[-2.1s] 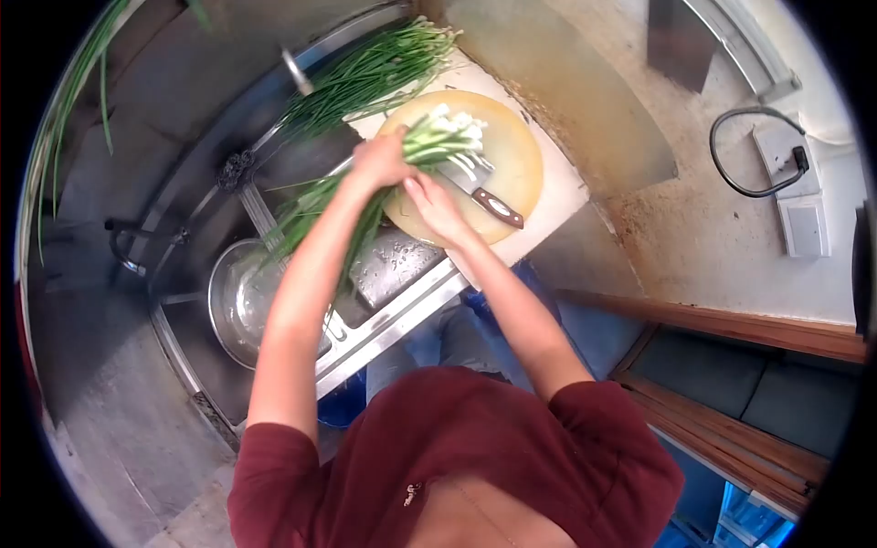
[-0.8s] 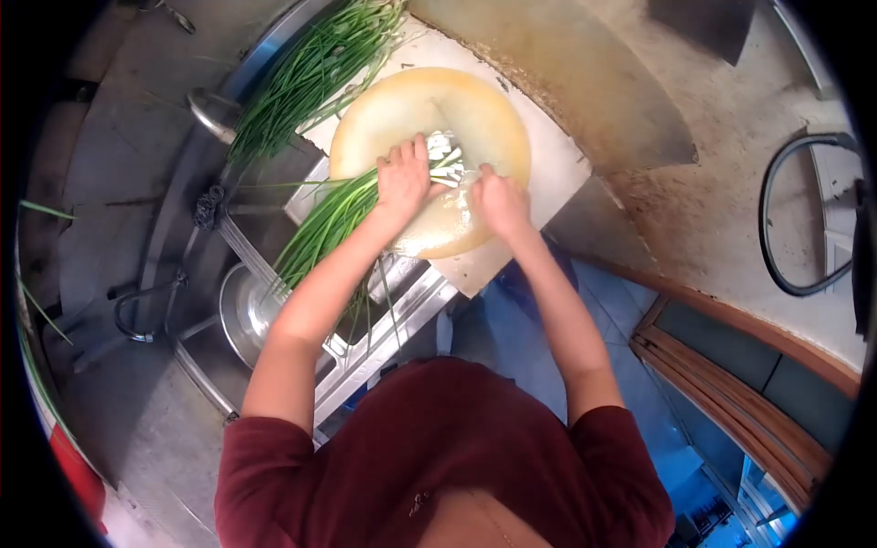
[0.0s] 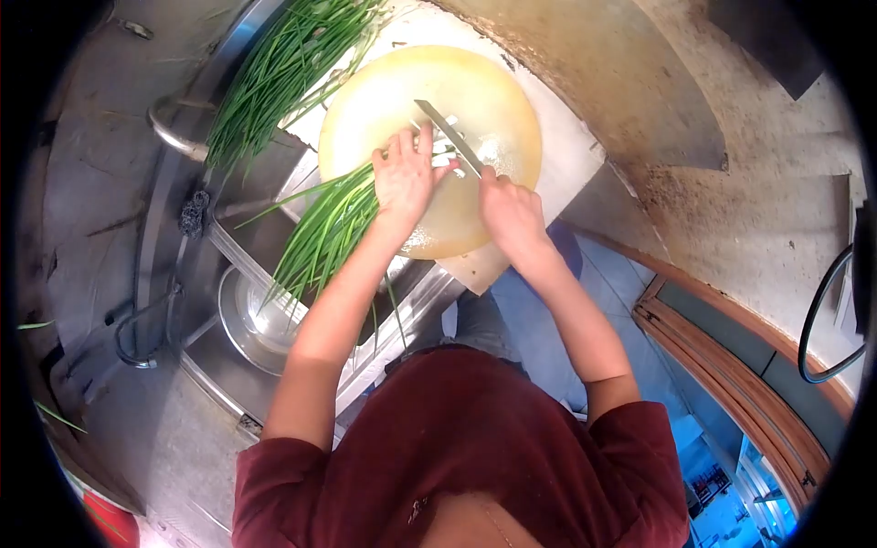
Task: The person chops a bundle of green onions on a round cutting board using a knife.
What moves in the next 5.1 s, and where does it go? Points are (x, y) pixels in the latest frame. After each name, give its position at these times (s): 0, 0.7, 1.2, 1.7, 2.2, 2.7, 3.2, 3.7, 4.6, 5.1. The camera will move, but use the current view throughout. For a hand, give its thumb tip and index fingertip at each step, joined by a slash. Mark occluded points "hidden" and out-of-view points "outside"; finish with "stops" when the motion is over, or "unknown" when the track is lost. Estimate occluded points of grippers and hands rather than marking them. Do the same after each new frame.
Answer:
cleaver with wooden handle: (456, 144) (447, 146) (452, 151) (448, 149) (447, 155) (449, 111) (437, 117) (442, 108) (437, 125) (441, 150)
right hand: (488, 188)/(492, 184) (484, 186)/(488, 184) (486, 198)/(489, 194) (487, 192)/(485, 189) (481, 197)/(484, 194) (477, 147)/(485, 151) (464, 157)/(474, 160) (470, 142)/(477, 145) (467, 159)/(474, 164) (474, 187)/(477, 189)

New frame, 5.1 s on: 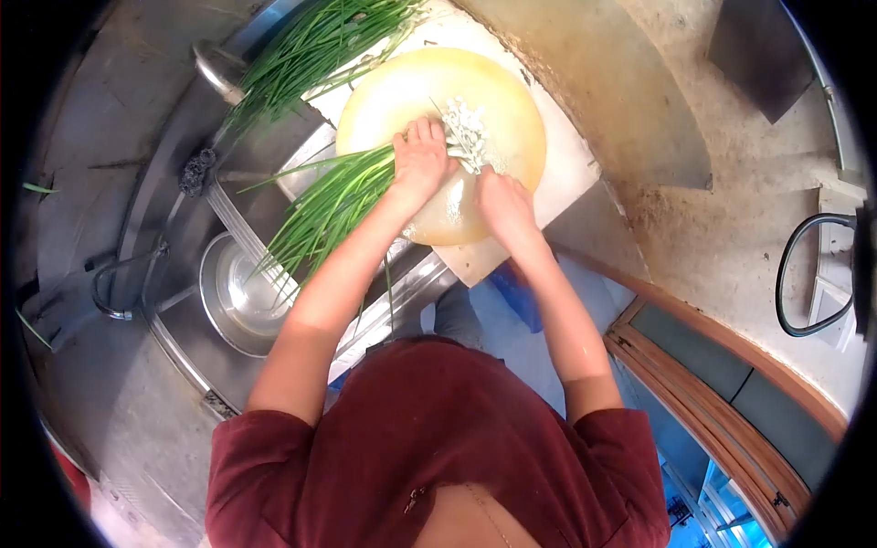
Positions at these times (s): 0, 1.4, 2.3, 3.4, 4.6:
cleaver with wooden handle: (460, 141) (446, 121) (451, 150) (478, 127) (505, 177)
left hand: (450, 159)/(432, 125) (441, 166)/(423, 127) (447, 165)/(420, 127) (438, 170)/(417, 136) (428, 168)/(415, 136)
right hand: (485, 180)/(486, 183) (469, 163)/(472, 165) (474, 188)/(481, 193) (492, 164)/(496, 174) (532, 195)/(553, 197)

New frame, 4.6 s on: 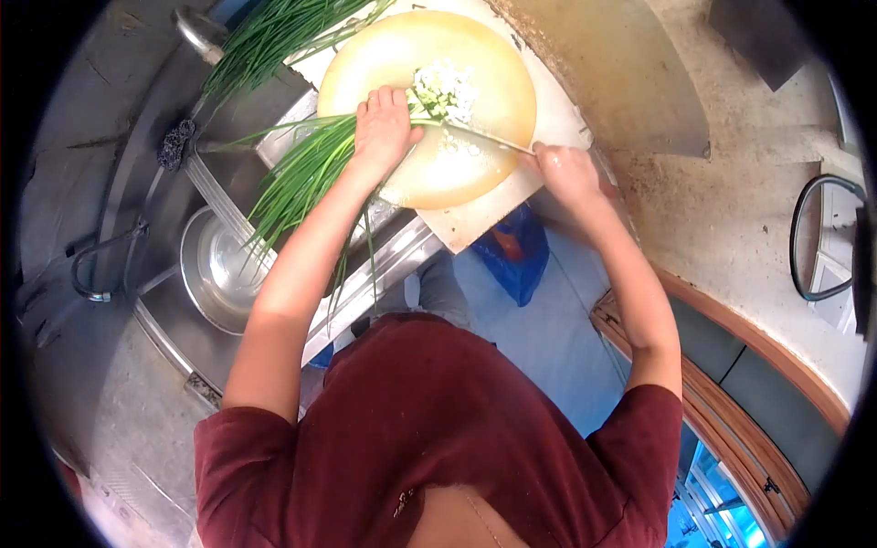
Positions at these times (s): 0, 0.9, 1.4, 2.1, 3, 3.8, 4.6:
bundle of green onions: (333, 147) (335, 149) (336, 148) (336, 151) (333, 153) (330, 161) (325, 163)
cleaver with wooden handle: (493, 138) (447, 103) (440, 111) (420, 92) (431, 113) (420, 112) (420, 117)
left hand: (414, 129)/(400, 96) (428, 120)/(397, 93) (430, 137)/(397, 89) (426, 134)/(398, 96) (428, 134)/(393, 93) (409, 147)/(382, 103) (406, 145)/(384, 106)
right hand: (522, 157)/(544, 160) (467, 141)/(476, 144) (460, 145)/(471, 150) (442, 122)/(453, 126) (453, 149)/(466, 155) (446, 148)/(453, 151) (445, 153)/(460, 159)

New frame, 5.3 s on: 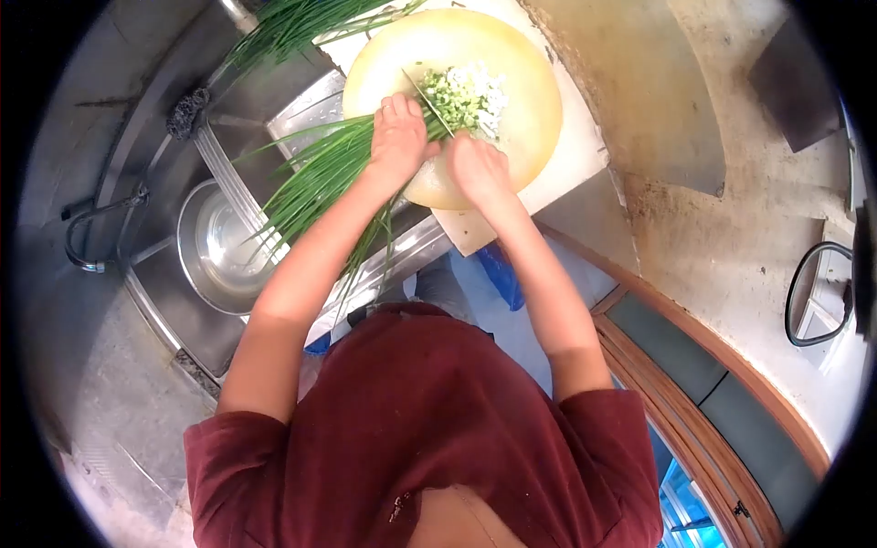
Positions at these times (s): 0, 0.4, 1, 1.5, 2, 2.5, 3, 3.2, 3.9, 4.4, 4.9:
bundle of green onions: (349, 153) (363, 147) (360, 149) (359, 153) (358, 151) (367, 144) (368, 148) stops
cleaver with wooden handle: (433, 108) (471, 101) (464, 97) (453, 94) (451, 94) (489, 83) (482, 99) (483, 104) (463, 90) (452, 90) (472, 103)
left hand: (435, 150)/(409, 110) (449, 131)/(432, 99) (442, 138)/(422, 92) (443, 141)/(422, 96) (444, 144)/(422, 95) (454, 136)/(438, 89) (453, 140)/(429, 88) (451, 135)/(432, 89) (448, 137)/(432, 89) (450, 140)/(431, 94) (452, 140)/(426, 94)
right hand: (452, 149)/(462, 155) (489, 136)/(496, 143) (484, 133)/(493, 142) (470, 133)/(481, 141) (466, 129)/(476, 140) (507, 121)/(514, 131) (501, 136)/(511, 148) (503, 143)/(515, 155) (480, 128)/(487, 140) (470, 128)/(478, 135) (493, 137)/(504, 150)

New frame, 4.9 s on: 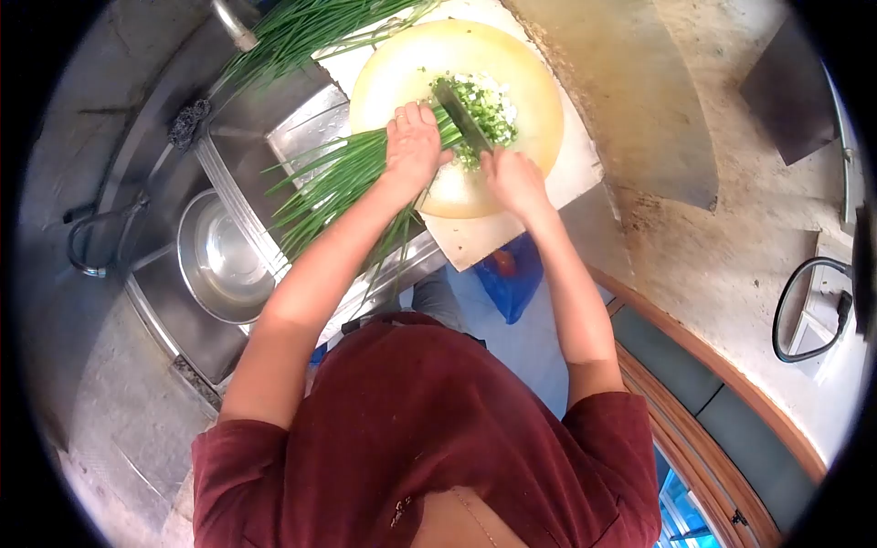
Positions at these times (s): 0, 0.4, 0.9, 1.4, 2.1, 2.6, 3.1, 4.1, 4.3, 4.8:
cleaver with wooden handle: (466, 121) (459, 128) (459, 121) (439, 106) (454, 116) (451, 114) (438, 110) (472, 134) (448, 109) (455, 126)
right hand: (486, 154)/(497, 167) (480, 170)/(491, 176) (479, 160)/(490, 169) (458, 141)/(464, 152) (475, 153)/(486, 167) (472, 149)/(483, 163) (456, 141)/(467, 152) (491, 170)/(504, 182) (469, 144)/(482, 156) (468, 157)/(481, 167)

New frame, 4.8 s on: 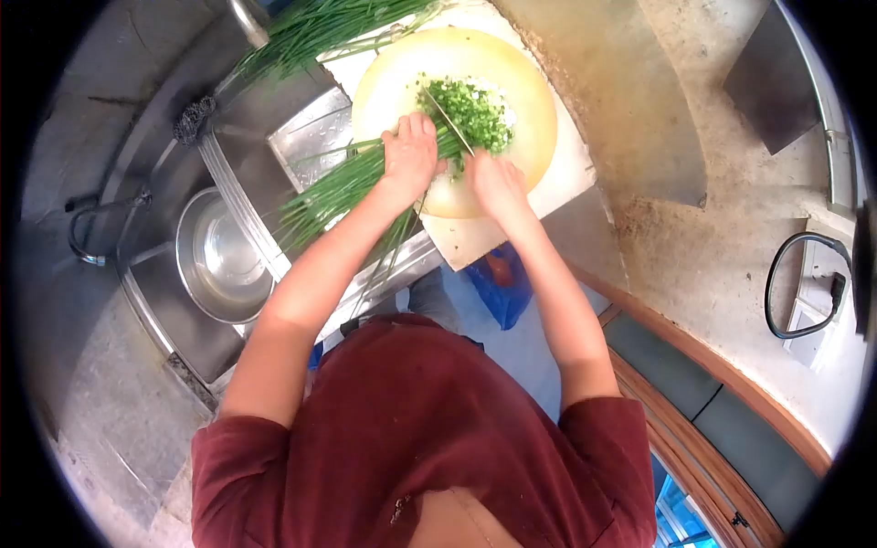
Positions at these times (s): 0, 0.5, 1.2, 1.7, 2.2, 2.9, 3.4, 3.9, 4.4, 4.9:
cleaver with wooden handle: (454, 127) (456, 140) (437, 112) (467, 140) (437, 112) (445, 119) (441, 118) (429, 116) (452, 144) (445, 133)
left hand: (442, 168)/(420, 120) (441, 165)/(419, 124) (437, 163)/(420, 126) (433, 169)/(407, 123) (432, 174)/(413, 130) (430, 170)/(413, 132) (431, 170)/(413, 130) (428, 170)/(412, 132) (429, 179)/(399, 129) (422, 180)/(400, 135)
right hand: (466, 157)/(478, 167) (468, 166)/(481, 175) (457, 142)/(466, 154) (487, 176)/(497, 187) (456, 142)/(468, 155) (465, 148)/(475, 159) (461, 145)/(470, 157) (448, 144)/(457, 159) (472, 179)/(485, 190) (469, 168)/(479, 181)

